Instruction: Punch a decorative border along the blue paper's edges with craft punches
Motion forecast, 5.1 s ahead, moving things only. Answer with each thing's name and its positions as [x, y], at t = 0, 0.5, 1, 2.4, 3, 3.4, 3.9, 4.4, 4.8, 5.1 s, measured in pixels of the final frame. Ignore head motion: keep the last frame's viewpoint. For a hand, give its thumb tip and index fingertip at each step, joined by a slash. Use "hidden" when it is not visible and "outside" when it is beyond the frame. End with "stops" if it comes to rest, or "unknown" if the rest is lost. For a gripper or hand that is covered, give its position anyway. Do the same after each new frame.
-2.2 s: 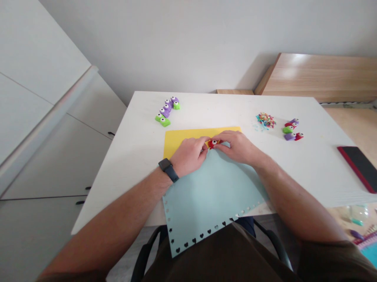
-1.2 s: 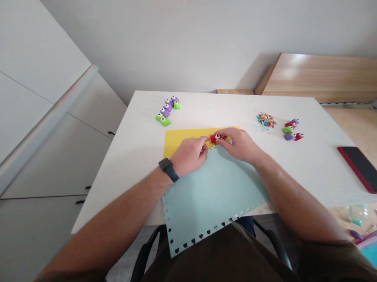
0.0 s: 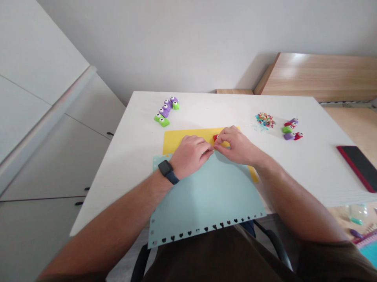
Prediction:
left hand: [213, 153]/[210, 153] [213, 152]/[210, 154] [211, 151]/[210, 153] [208, 150]/[208, 152] stops
right hand: [216, 146]/[217, 149] [217, 146]/[218, 150] [231, 128]/[230, 132] [218, 139]/[216, 136] [217, 141]/[213, 141] [216, 142]/[213, 142] stops

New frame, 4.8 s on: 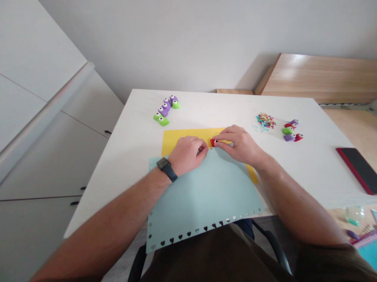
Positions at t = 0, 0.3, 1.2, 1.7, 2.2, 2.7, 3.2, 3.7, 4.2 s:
left hand: [207, 148]/[205, 152] [206, 148]/[205, 152] [207, 148]/[205, 151] [207, 148]/[205, 151] [207, 149]/[205, 151] [209, 149]/[207, 148] [211, 150]/[217, 143] [209, 150]/[212, 143] [207, 148]/[210, 143]

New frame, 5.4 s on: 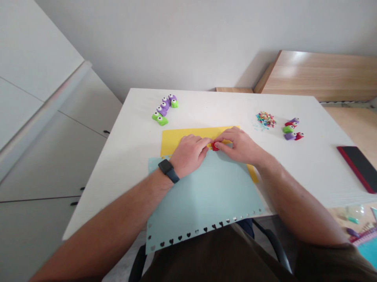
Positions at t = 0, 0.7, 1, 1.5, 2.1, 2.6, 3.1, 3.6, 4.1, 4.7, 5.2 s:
left hand: [207, 148]/[211, 144] [207, 147]/[212, 144] [208, 148]/[212, 144] [209, 148]/[213, 144] [206, 149]/[210, 144] [206, 149]/[212, 144] [206, 148]/[211, 144] [206, 148]/[210, 143] [209, 150]/[217, 142] [209, 151]/[217, 143] [209, 150]/[220, 144]

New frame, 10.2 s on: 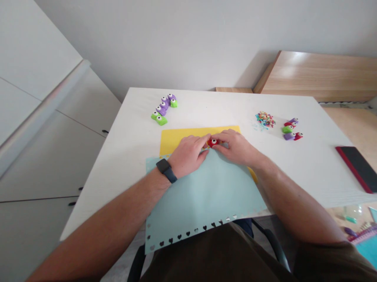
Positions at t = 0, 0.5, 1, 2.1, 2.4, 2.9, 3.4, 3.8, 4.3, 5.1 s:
left hand: [207, 151]/[212, 138] [207, 151]/[212, 138] [207, 151]/[211, 138] [207, 151]/[212, 138] [207, 151]/[212, 138] [207, 151]/[212, 138] [207, 151]/[212, 138] [208, 151]/[211, 139] [213, 146]/[214, 141] [211, 145]/[212, 142]

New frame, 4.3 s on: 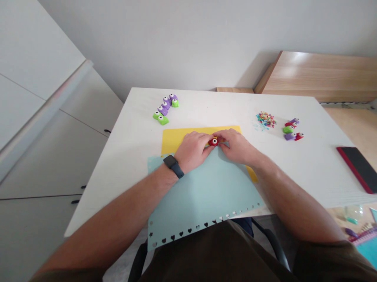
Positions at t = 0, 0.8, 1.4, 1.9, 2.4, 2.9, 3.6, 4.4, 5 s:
left hand: [214, 146]/[215, 141] [212, 144]/[213, 141] [215, 144]/[216, 140] [211, 140]/[213, 134] [211, 146]/[209, 141] [211, 148]/[210, 149] stops
right hand: [222, 145]/[213, 138] [221, 143]/[213, 138] [222, 142]/[213, 136] [219, 143]/[212, 135] [218, 138]/[214, 135] [222, 135]/[217, 133] [219, 145]/[220, 149] stops

